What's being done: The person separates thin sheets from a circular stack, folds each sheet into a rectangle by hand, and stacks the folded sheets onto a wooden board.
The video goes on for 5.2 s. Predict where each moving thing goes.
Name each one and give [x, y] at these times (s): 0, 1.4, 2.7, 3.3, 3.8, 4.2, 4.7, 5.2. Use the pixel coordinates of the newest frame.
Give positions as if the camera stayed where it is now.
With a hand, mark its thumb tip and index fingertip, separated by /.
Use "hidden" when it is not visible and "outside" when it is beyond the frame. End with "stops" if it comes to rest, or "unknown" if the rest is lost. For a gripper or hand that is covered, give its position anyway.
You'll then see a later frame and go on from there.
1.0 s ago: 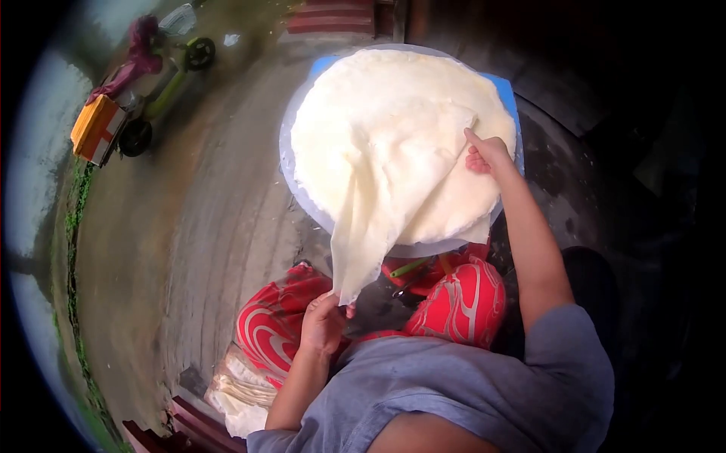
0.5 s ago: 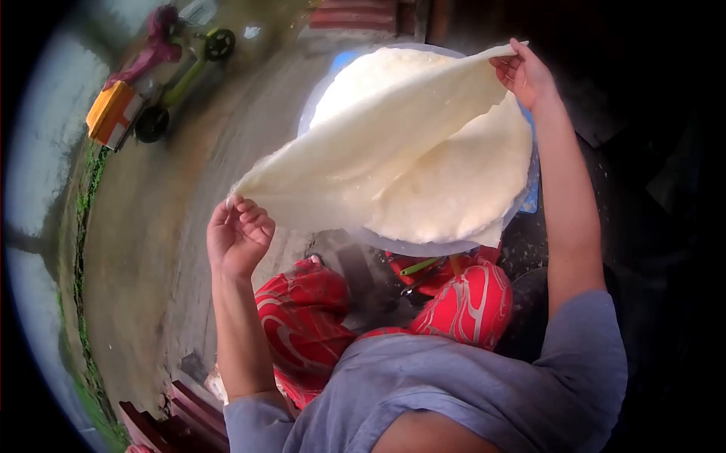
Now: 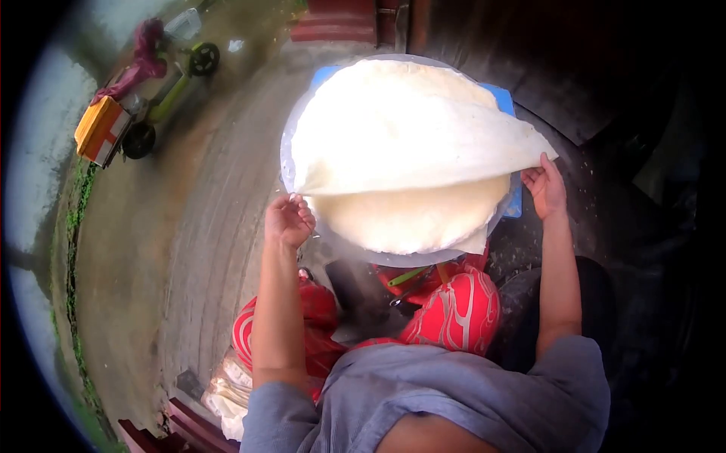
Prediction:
thin pale dough sheet: [414, 149] [399, 179] [420, 173] [421, 170] [378, 165] [234, 360] [219, 421] [252, 413]
left hand: [291, 195]/[295, 199] [482, 245]/[481, 217] [419, 176]/[410, 173] [426, 209]/[415, 180] [345, 276]/[350, 255] [199, 420]/[210, 385] outside/[219, 443] [253, 440]/[247, 439]
right hand: [543, 154]/[535, 150] [437, 192]/[445, 179] [448, 158]/[432, 171] [462, 180]/[473, 164] [389, 162]/[387, 130] [187, 418]/[164, 373] [221, 431]/[212, 421] [260, 419]/[247, 409]

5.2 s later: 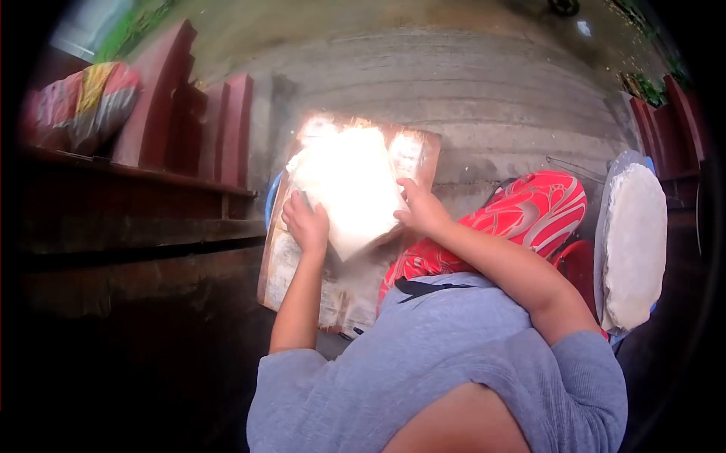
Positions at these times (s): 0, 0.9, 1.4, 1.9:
left hand: [319, 207]/[308, 197] [363, 177]/[359, 150] [322, 205]/[304, 203] [296, 262]/[270, 262]
right hand: [397, 214]/[397, 190] [611, 207]/[612, 202] [605, 243]/[605, 238] [602, 235]/[601, 229]

